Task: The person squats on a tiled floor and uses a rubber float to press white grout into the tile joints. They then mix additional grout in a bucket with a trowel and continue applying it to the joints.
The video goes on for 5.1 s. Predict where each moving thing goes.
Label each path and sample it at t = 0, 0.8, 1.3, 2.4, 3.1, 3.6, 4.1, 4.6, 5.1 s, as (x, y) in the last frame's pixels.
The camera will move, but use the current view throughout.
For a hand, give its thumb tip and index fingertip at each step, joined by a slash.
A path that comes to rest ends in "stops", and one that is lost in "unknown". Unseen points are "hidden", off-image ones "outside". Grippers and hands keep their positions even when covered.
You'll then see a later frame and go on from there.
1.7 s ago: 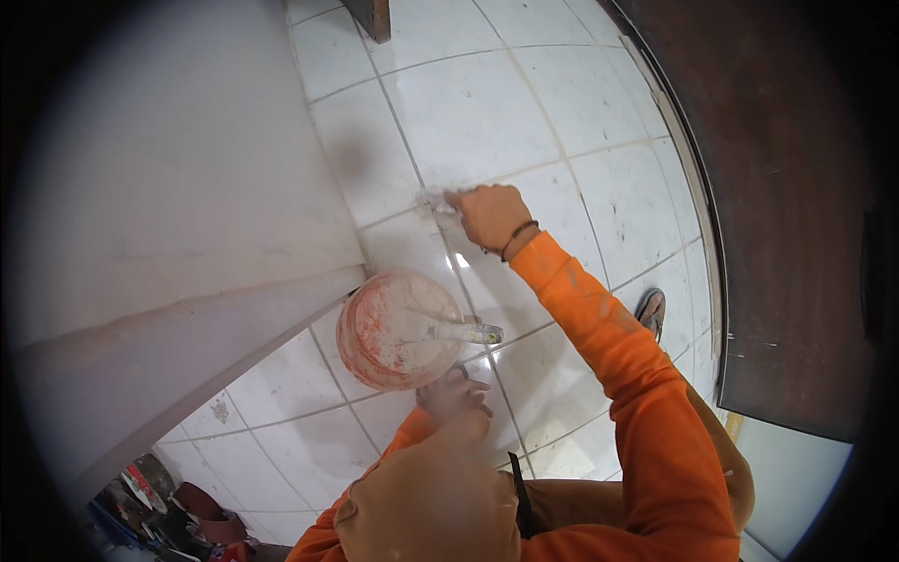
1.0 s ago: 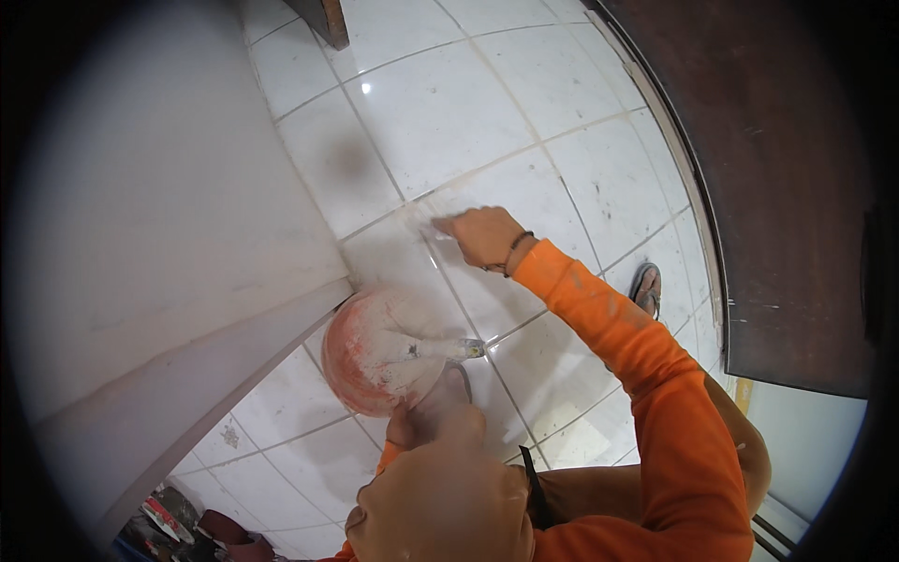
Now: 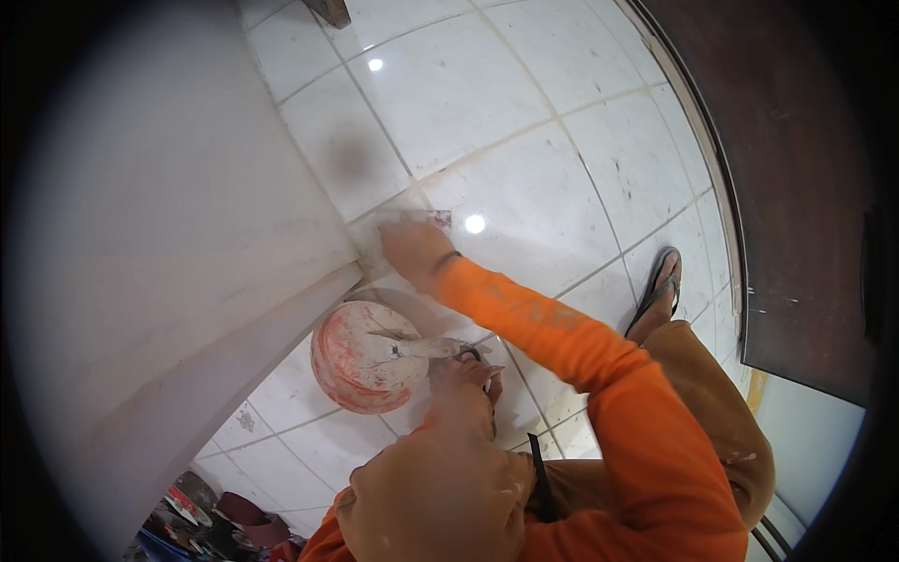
red plastic grout tub: (369, 355) (369, 355) (369, 355) (374, 351) (370, 373) (349, 443) outside (204, 505) (207, 431)
flat rubber grout float: (419, 221) (452, 182) (425, 246) (454, 329) (359, 378) (310, 489) outside (213, 535) (211, 459)
left hand: (495, 381)/(477, 362) (503, 384)/(483, 366) (504, 387)/(486, 367) (364, 386)/(350, 375) (348, 410)/(327, 401) (324, 472)/(298, 463) outside (209, 539)/(218, 533) (209, 462)/(215, 458)
right hand: (391, 249)/(387, 233) (477, 195)/(466, 173) (416, 270)/(402, 260) (458, 333)/(454, 314) (362, 381)/(351, 367) (303, 481)/(297, 476) outside (125, 446)/(124, 437) (125, 381)/(121, 376)

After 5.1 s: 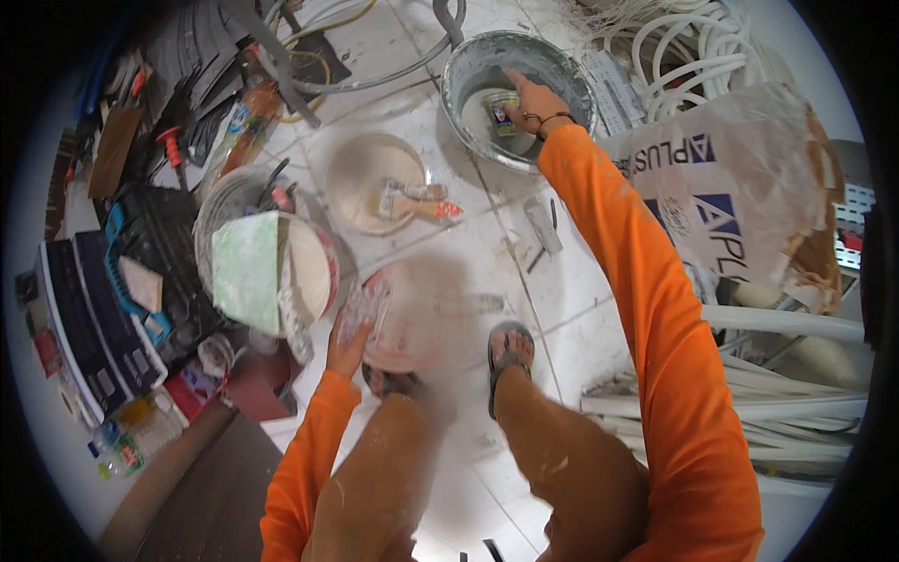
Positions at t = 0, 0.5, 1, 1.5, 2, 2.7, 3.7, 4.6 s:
flat rubber grout float: (362, 309) (365, 318) hidden hidden hidden hidden (370, 313) (367, 339)
metal putty trowel: (468, 303) (468, 303) (468, 303) (468, 303) (468, 303) (468, 303) (468, 303) (437, 318)
small yellow-rimmed cup: (503, 114) (493, 98) (511, 136) (511, 136) (506, 136) (446, 294) (512, 120) (505, 127)
gray water bucket: (517, 101) (517, 101) (534, 115) (537, 128) (537, 122) (508, 131) stops
left hand: (368, 323)/(357, 303) (360, 349)/(348, 327) (488, 138)/(469, 121) (492, 165)/(473, 139) (490, 141)/(471, 126) (364, 315)/(369, 294) (369, 327)/(355, 312) (359, 353)/(349, 328)
right hand: (506, 104)/(509, 82) (514, 109)/(507, 96) (528, 148)/(520, 138) (505, 157)/(507, 157) (533, 148)/(521, 138) (464, 313)/(440, 278) (508, 140)/(523, 109) (464, 332)/(440, 315)

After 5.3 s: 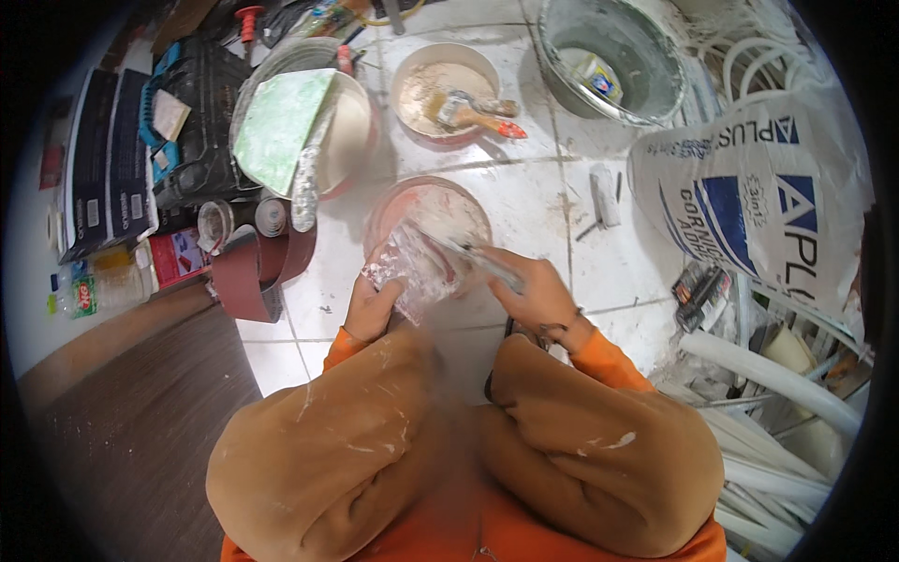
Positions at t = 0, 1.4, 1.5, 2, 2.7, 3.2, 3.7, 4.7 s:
red plastic grout tub: (431, 230) (431, 230) (431, 230) (534, 246) (561, 251) (559, 253) (555, 255) (556, 264)
flat rubber grout float: (414, 267) (406, 207) (413, 205) (480, 232) (516, 234) (514, 223) (528, 221) (530, 233)
metal putty trowel: (472, 257) (523, 225) (519, 226) (552, 242) (566, 288) (553, 299) (585, 267) (585, 270)
left hand: (401, 280)/(399, 241) (413, 229)/(409, 205) (424, 230)/(422, 202) (484, 251)/(479, 219) (516, 264)/(536, 215) (513, 259)/(538, 208) (516, 254)/(544, 215) (518, 265)/(549, 220)
right hand: (492, 279)/(479, 250) (544, 254)/(535, 224) (548, 254)/(532, 220) (567, 279)/(565, 240) (571, 310)/(578, 284) (562, 316)/(559, 290) (599, 289)/(598, 257) (587, 301)/(589, 269)

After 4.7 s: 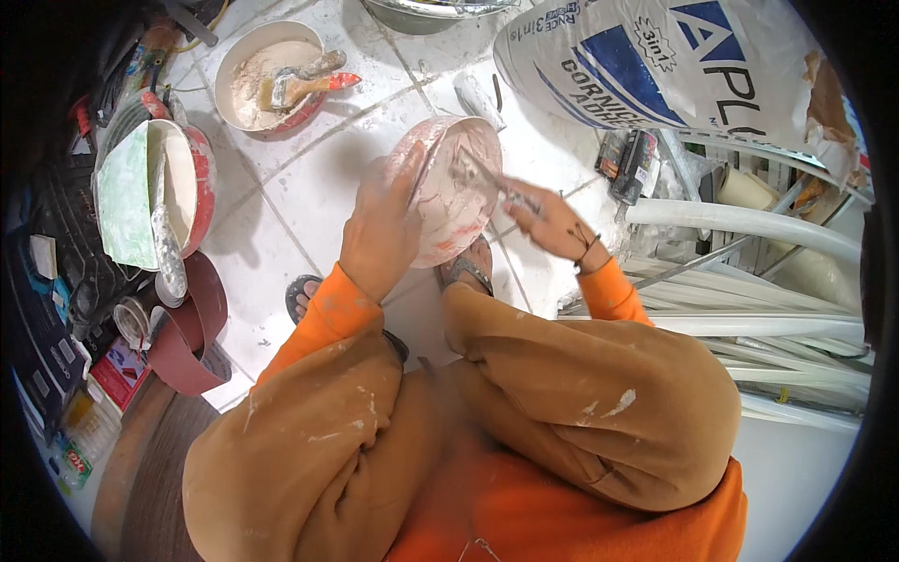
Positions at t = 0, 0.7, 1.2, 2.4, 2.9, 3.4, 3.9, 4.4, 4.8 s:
red plastic grout tub: (444, 191) (445, 188) (442, 185) (448, 183) (450, 180) (425, 159) stops
flat rubber grout float: (405, 171) (394, 168) (391, 166) (402, 157) (406, 157) (325, 140) (405, 185) (384, 176) (384, 173)
metal putty trowel: (489, 180) (459, 223) (462, 185) (481, 217) (469, 219) (473, 189) (457, 204) (475, 195) (450, 204)
left hand: (408, 209)/(417, 149) (404, 199)/(409, 142) (403, 200)/(413, 143) (402, 190)/(409, 134) (410, 183)/(407, 137) (341, 155)/(339, 141) (404, 180)/(410, 161) (381, 170)/(387, 159) (379, 163)/(384, 156)
right hand: (502, 212)/(490, 178) (477, 252)/(466, 219) (486, 217)/(477, 173) (500, 220)/(496, 216) (475, 244)/(472, 211) (488, 213)/(478, 185) (480, 237)/(459, 197) (491, 232)/(473, 191) (473, 245)/(446, 204)

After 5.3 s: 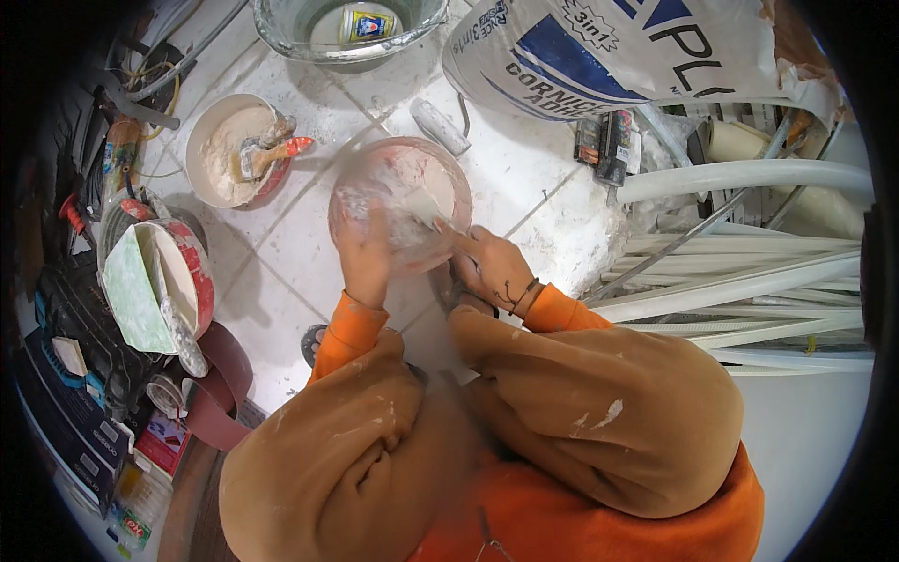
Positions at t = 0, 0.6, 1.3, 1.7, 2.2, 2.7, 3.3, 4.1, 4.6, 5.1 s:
red plastic grout tub: (402, 202) (402, 202) (402, 202) (402, 202) (402, 202) (402, 202) (416, 207) (419, 212) (414, 216) (426, 215)
flat rubber grout float: (384, 221) (384, 221) (370, 225) (382, 220) (381, 221) (328, 209) (368, 174) (363, 181) (359, 184) (372, 186)
metal putty trowel: (440, 226) (440, 244) (440, 239) (439, 226) (440, 202) (433, 197) (459, 217) (514, 216) (484, 274) (467, 251)
left hand: (376, 202)/(373, 184) (365, 206)/(367, 193) (357, 218)/(364, 207) (368, 214)/(362, 201) (375, 210)/(366, 193) (320, 202)/(316, 191) (370, 190)/(363, 178) (367, 199)/(360, 183) (373, 202)/(361, 189) (384, 215)/(357, 189)
right hand: (460, 257)/(439, 219) (456, 266)/(435, 229) (464, 270)/(432, 241) (457, 243)/(429, 220) (466, 223)/(439, 200) (458, 219)/(440, 197) (488, 244)/(462, 218) (541, 245)/(518, 215) (490, 261)/(473, 252) (483, 277)/(472, 239)

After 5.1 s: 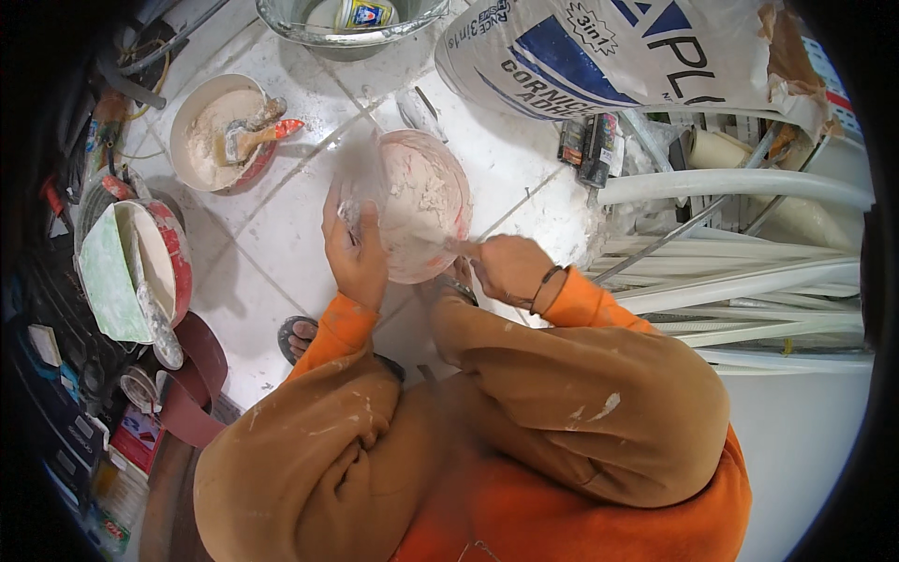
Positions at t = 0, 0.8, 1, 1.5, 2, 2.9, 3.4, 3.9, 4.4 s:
red plastic grout tub: (413, 205) (418, 206) (416, 206) (410, 202) (408, 204) (419, 207) (415, 201) (379, 212) (379, 212)
flat rubber grout float: (358, 174) (368, 177) (364, 178) (348, 171) (347, 166) (383, 170) (375, 159) (363, 145) (371, 145)
metal putty trowel: (449, 244) (447, 225) (442, 193) (428, 224) (450, 228) (451, 214) (448, 184) (417, 231) (426, 237)
left hand: (369, 204)/(343, 177) (377, 203)/(363, 185) (371, 201)/(353, 176) (353, 192)/(350, 176) (354, 193)/(348, 177) (391, 192)/(378, 164) (373, 180)/(364, 159) (352, 158)/(351, 149) (362, 155)/(362, 145)
right hand: (465, 271)/(455, 233) (465, 253)/(454, 217) (461, 247)/(456, 206) (446, 256)/(425, 213) (470, 246)/(441, 218) (483, 239)/(471, 215) (482, 232)/(463, 197) (449, 252)/(416, 234) (457, 248)/(432, 235)

